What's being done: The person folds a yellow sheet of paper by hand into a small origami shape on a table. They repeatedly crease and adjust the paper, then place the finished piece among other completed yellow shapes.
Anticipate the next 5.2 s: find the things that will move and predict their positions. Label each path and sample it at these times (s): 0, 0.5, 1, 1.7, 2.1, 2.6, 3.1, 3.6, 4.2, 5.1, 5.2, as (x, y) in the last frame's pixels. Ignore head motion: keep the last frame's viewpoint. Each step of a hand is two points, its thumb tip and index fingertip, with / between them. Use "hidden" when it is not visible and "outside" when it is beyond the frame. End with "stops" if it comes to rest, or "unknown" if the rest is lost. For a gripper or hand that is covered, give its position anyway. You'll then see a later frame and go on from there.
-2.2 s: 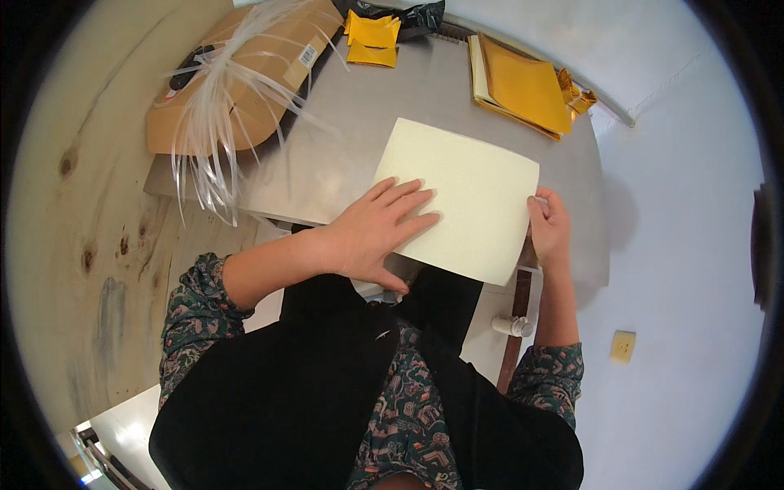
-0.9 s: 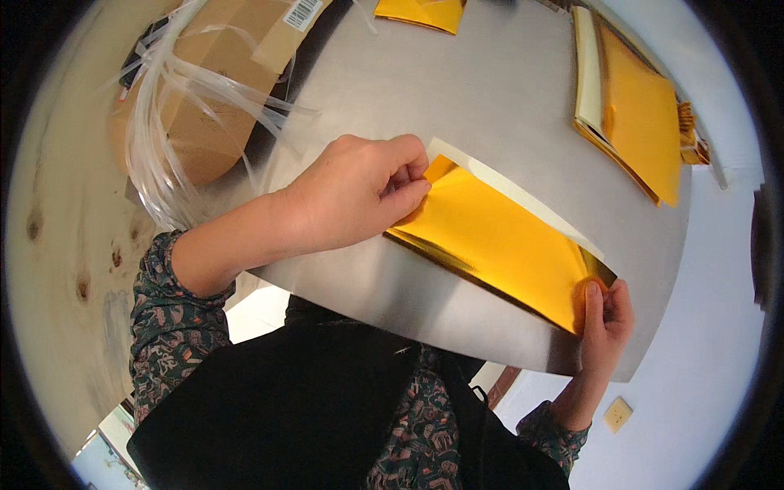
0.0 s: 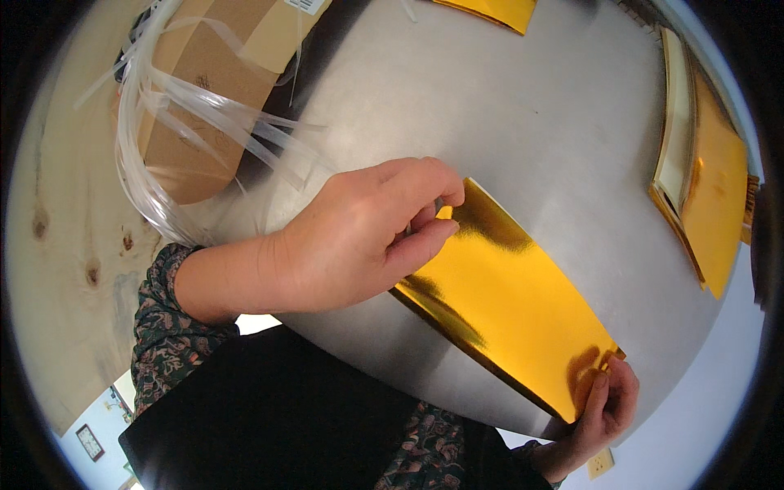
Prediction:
gold foil paper sheet: (511, 298) (510, 302) (521, 310) (556, 320) (560, 323) (555, 322) (541, 311) (542, 306) (564, 305) (579, 304) (580, 311)
left hand: (443, 227)/(455, 195) (444, 235)/(461, 200) (440, 238)/(473, 208) (441, 221)/(474, 190) (439, 219)/(467, 186) (432, 216)/(455, 183) (454, 231)/(489, 201) (483, 238)/(505, 204) (503, 243)/(553, 239) (535, 295)/(573, 243) (535, 295)/(573, 242)
right hand: (606, 377)/(616, 359) (605, 383)/(611, 367) (602, 380)/(613, 367) (605, 373)/(625, 358) (606, 367)/(627, 361) (603, 364)/(624, 362) (606, 370)/(625, 364) (611, 372)/(633, 355) (615, 342)/(626, 327) (634, 363)/(652, 343) (625, 369)/(648, 348)

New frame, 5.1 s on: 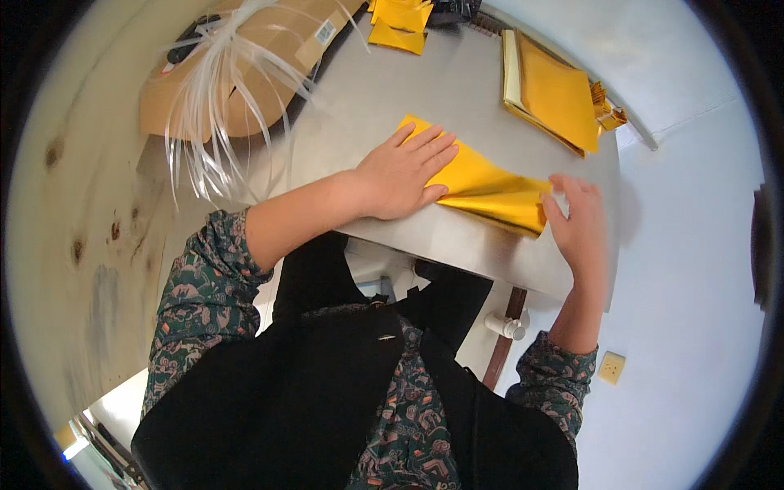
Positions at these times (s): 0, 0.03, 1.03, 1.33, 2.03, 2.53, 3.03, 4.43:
gold foil paper sheet: (472, 180) (474, 181) (469, 179) (464, 178) (459, 176) (461, 173) (444, 207) (465, 203)
left hand: (439, 189)/(450, 147) (439, 189)/(450, 147) (444, 201)/(446, 140) (435, 197)/(444, 138) (434, 236)/(449, 174) (423, 258)/(445, 184) (376, 211)/(392, 195) (394, 202)/(424, 163)
right hand: (538, 200)/(543, 181) (531, 199)/(537, 178) (483, 259)/(507, 218) (435, 251)/(455, 200) (434, 245)/(453, 197) (484, 273)/(505, 235) (530, 261)/(531, 255) (475, 247)/(480, 214)

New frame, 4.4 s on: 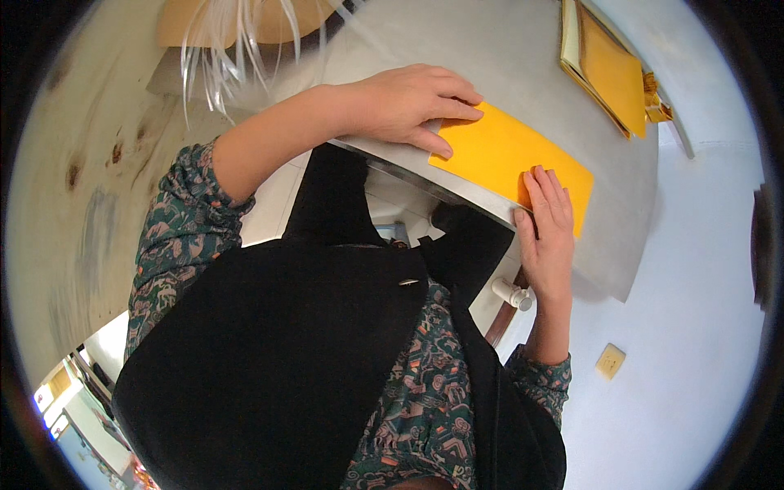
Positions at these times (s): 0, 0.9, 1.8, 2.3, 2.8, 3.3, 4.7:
left hand: (437, 146)/(475, 109) (441, 152)/(472, 129) (446, 163)/(470, 145) (436, 179)/(459, 168) (457, 145)/(453, 137) (456, 156)/(458, 144) (479, 276)/(484, 266)
right hand: (518, 210)/(528, 175) (514, 225)/(527, 192) (509, 221)/(519, 194) (512, 217)/(520, 193) (509, 220)/(520, 191) (518, 210)/(521, 191) (566, 165)/(552, 129)

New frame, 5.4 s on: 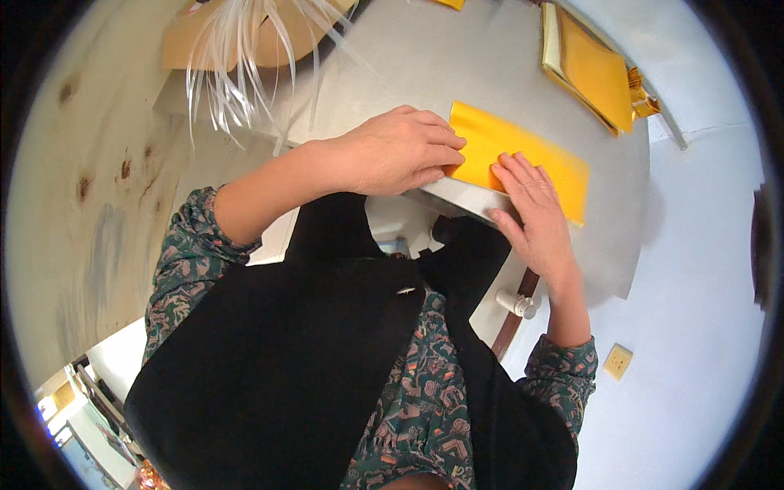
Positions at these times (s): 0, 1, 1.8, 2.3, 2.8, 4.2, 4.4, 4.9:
gold foil paper sheet: (517, 157) (514, 176) (563, 141) (516, 162) (499, 180) (517, 174) (521, 167) (521, 167)
left hand: (434, 175)/(455, 154) (435, 196)/(463, 154) (510, 136)/(524, 123) (527, 60)/(519, 82) (530, 85)/(513, 103) (453, 130)/(439, 130) (446, 118)/(440, 111) (447, 140)/(462, 132)
right hand: (491, 211)/(498, 167) (489, 210)/(497, 200) (607, 171)/(604, 166) (580, 168)/(575, 167) (601, 173)/(595, 177) (594, 157)/(590, 163) (589, 152)/(586, 157) (520, 193)/(534, 165)

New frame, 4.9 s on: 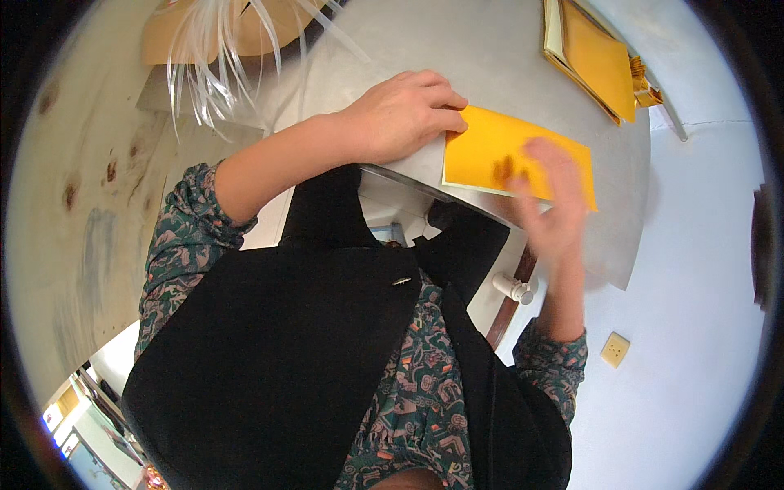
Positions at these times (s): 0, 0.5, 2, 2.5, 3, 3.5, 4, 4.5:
left hand: (439, 127)/(455, 119) (424, 148)/(444, 131) (427, 163)/(455, 137) (432, 161)/(455, 135) (427, 164)/(453, 136) stops
right hand: (515, 183)/(530, 154) (494, 182)/(502, 174) (518, 156)/(520, 163) (519, 156)/(522, 164) (516, 156)/(522, 164) (514, 153)/(520, 161) stops

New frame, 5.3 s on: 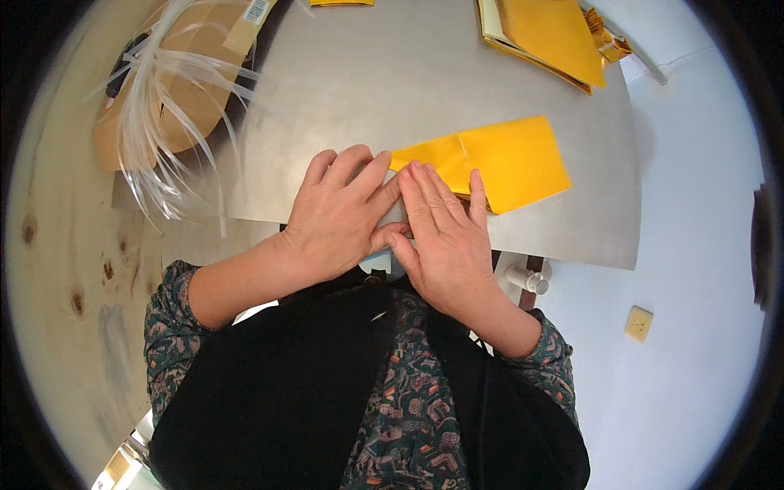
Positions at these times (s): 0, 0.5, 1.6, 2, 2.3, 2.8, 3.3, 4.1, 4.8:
gold foil paper sheet: (484, 164) (483, 158) (441, 159) (456, 175) (454, 184) (461, 169) (461, 167) (468, 171) (467, 171)
left hand: (395, 229)/(403, 170) (396, 236)/(407, 173) (432, 218)/(441, 193) (444, 264)/(462, 211) (389, 261)/(409, 213) (371, 222)/(377, 182) (411, 268)/(431, 209) (417, 277)/(433, 201) (413, 274)/(429, 201)
right hand: (393, 235)/(409, 177) (453, 245)/(464, 205) (470, 219)/(479, 183) (455, 223)/(468, 174) (437, 251)/(453, 186) (468, 211)/(474, 203) (476, 203)/(486, 206) (482, 200)/(490, 205) (483, 200)/(491, 203)

